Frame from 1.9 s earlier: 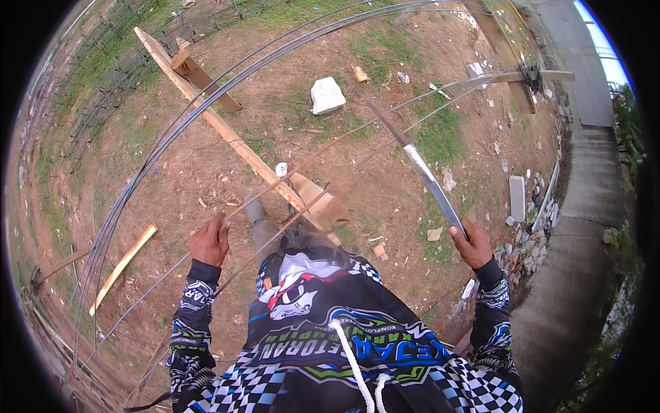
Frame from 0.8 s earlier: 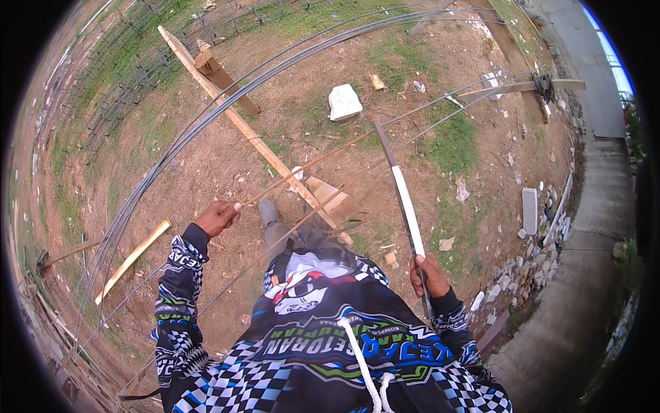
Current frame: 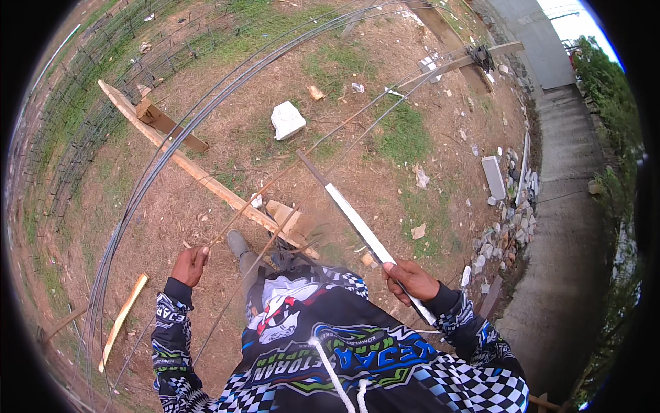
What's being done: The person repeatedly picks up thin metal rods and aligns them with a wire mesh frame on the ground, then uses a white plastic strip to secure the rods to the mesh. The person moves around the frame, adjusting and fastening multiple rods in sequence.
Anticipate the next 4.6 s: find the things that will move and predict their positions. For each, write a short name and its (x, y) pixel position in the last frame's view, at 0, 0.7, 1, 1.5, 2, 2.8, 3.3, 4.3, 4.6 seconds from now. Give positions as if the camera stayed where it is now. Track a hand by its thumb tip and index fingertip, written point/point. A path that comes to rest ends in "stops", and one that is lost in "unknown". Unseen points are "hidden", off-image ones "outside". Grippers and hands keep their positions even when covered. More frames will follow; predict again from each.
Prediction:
long metal bar tool with silvery-white handle: (361, 227) (369, 149) (305, 141) (230, 180) (246, 208) (156, 350) (160, 404) outside outside
long thin steel rod: (258, 195) (225, 237) (193, 284) (117, 342) (205, 313) (185, 363) (156, 400) (150, 368) (148, 386)
left hand: (207, 246)/(200, 263) (219, 249)/(211, 250) (184, 302)/(172, 305) (121, 336)/(117, 342) (206, 316)/(199, 315) (173, 356)/(166, 352) outside (129, 412)/outside outside
right hand: (387, 265)/(387, 281) (395, 247)/(398, 246) (362, 230)/(362, 225) (313, 276)/(313, 264) (303, 299)/(312, 292) (218, 378)/(229, 372) outside outside outside

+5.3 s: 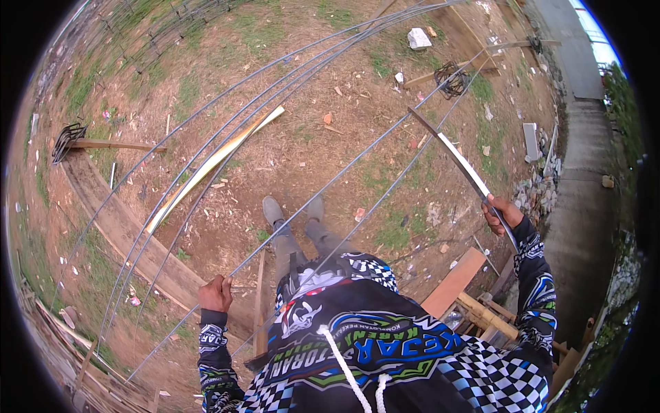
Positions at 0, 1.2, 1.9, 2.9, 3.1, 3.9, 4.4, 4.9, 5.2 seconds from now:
long metal bar tool with silvery-white handle: (466, 167) (457, 156) (459, 154) (384, 174) (386, 170) (404, 192) (402, 181) (424, 188) (430, 187)
long thin steel rod: (397, 124) (393, 116) (402, 123) (453, 145) (469, 136) (499, 163) stops
long thin steel rod: (299, 85) (299, 85) (299, 85) (299, 85) (299, 85) (299, 85) (364, 48) (446, 100) (417, 149)
left hand: (228, 277)/(221, 288) (226, 272)/(220, 282) (231, 280)/(225, 289) (265, 309)/(258, 300) (256, 301)/(252, 299) (203, 208)/(199, 199) (211, 199)/(208, 208) (195, 257)/(189, 267) (229, 260)/(219, 266)
right hand: (490, 194)/(487, 212) (481, 179)/(480, 197) (478, 191)/(486, 199) (408, 228)/(410, 234) (403, 228)/(407, 232) (399, 250)/(400, 258) (394, 240)/(393, 250) (403, 230)/(402, 241) (410, 233)/(408, 245)

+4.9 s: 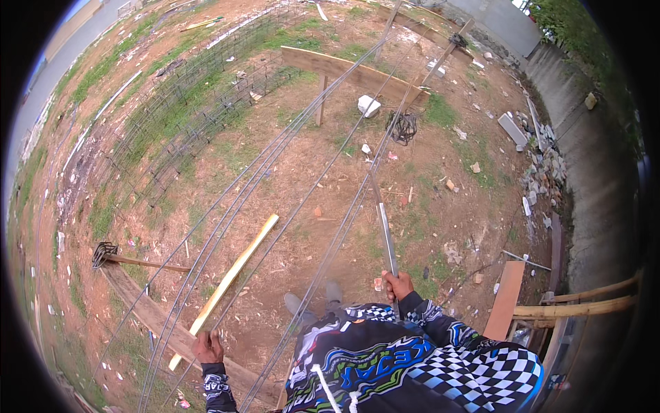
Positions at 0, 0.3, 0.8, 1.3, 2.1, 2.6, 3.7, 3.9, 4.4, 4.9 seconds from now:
long metal bar tool with silvery-white handle: (386, 229) (389, 226) (377, 252) (410, 239) (445, 144) (448, 125) (440, 126) (438, 130) (442, 118) (450, 137)
long thin steel rod: (339, 153) (341, 204) (311, 220) (365, 176) (398, 118) (410, 99) (414, 92) (412, 92) (420, 94) (409, 93)
left hand: (210, 330)/(208, 339) (243, 336)/(237, 342) (228, 337)/(224, 343) (276, 293)/(264, 290) (352, 181)/(343, 194) (350, 188)/(343, 200) (342, 188)/(336, 202) (341, 189)/(335, 203) (367, 162)/(358, 161) (407, 103)/(400, 110)
right hand: (383, 272)/(387, 283) (390, 273)/(394, 284) (401, 286)/(404, 297) (419, 277)/(418, 289) (459, 163)/(457, 175) (469, 134)/(472, 144) (460, 137)/(457, 145) (456, 141)/(453, 150) (462, 142)/(467, 145) (459, 165)/(462, 171)

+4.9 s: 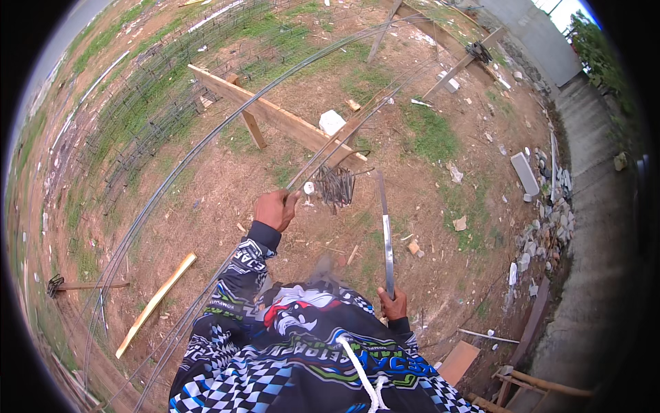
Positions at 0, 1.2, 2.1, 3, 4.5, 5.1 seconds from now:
long metal bar tool with silvery-white handle: (387, 235) (410, 154) (482, 138) (440, 82) (443, 67) (434, 69)
long thin steel rod: (304, 169) (266, 109) (332, 43) (361, 86) (363, 76) (353, 78)
left hand: (293, 192)/(282, 200) (269, 123)/(260, 114) (342, 37)/(332, 38) (382, 72)/(372, 80) (383, 68)/(374, 76) (377, 67)/(368, 76)
right hand: (379, 289)/(383, 297) (398, 191)/(400, 199) (475, 158)/(476, 162) (456, 99)/(457, 108) (473, 78)/(470, 84) (459, 82)/(456, 87)

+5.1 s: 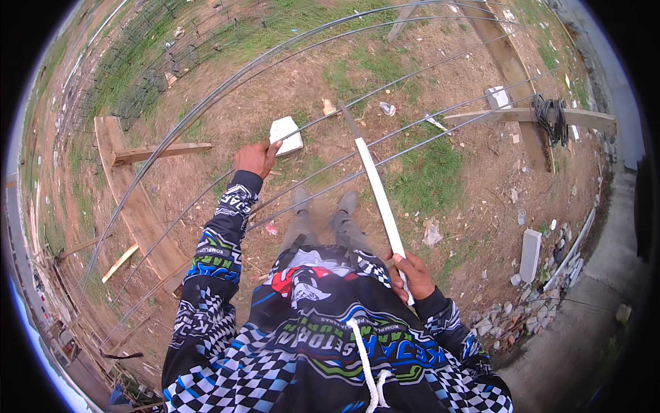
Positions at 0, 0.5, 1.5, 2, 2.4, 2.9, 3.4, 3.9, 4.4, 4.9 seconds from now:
long metal bar tool with silvery-white handle: (378, 191) (381, 198) (503, 143) (531, 119) (537, 110) (527, 94) (522, 97) (520, 100) (516, 104) (516, 98)
long thin steel rod: (211, 187) (218, 186) (380, 101) (429, 85) (439, 79) (415, 82) stops
left hand: (280, 143)/(267, 153) (285, 151)/(270, 160) (443, 83)/(435, 78) (464, 77)/(454, 77) (463, 72)/(453, 74) (443, 69)/(431, 74) (451, 71)/(440, 75) stops
right hand: (397, 256)/(386, 260) (397, 262)/(391, 264) (498, 200)/(491, 203) (526, 159)/(521, 163) (537, 145)/(533, 149) (543, 134)/(539, 140) (549, 132)/(545, 140) (543, 137)/(540, 145) (533, 140)/(531, 149) (539, 137)/(535, 144)

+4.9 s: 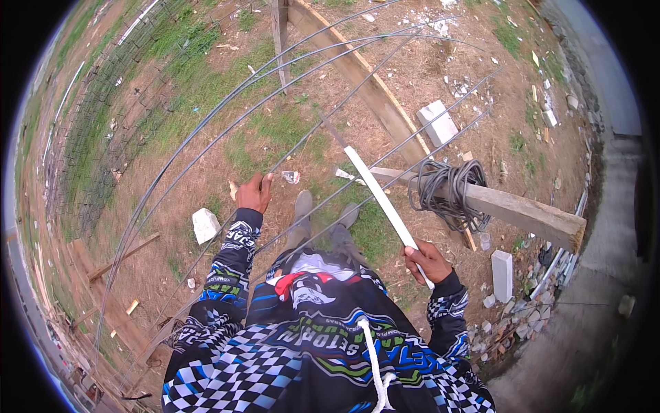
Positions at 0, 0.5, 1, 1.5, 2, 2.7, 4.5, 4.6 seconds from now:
long metal bar tool with silvery-white handle: (375, 189) (417, 167) (419, 165) (411, 173) (407, 172) (431, 154) (244, 309) (243, 310)
long thin steel rod: (222, 227) (226, 232) (227, 230) (225, 230) (226, 230) (207, 264) (149, 312) (149, 311)
left hand: (271, 175)/(262, 185) (276, 180)/(267, 189) (275, 181)/(264, 190) (273, 179)/(264, 188) (273, 179)/(264, 187) (288, 175)/(281, 173) (170, 287)/(172, 287) (170, 286)/(172, 286)
right hand: (407, 248)/(404, 257) (446, 223)/(442, 234) (454, 217)/(452, 230) (439, 225)/(436, 236) (431, 228)/(434, 235) (419, 239)/(425, 245) (271, 356)/(274, 360) (269, 355)/(273, 359)

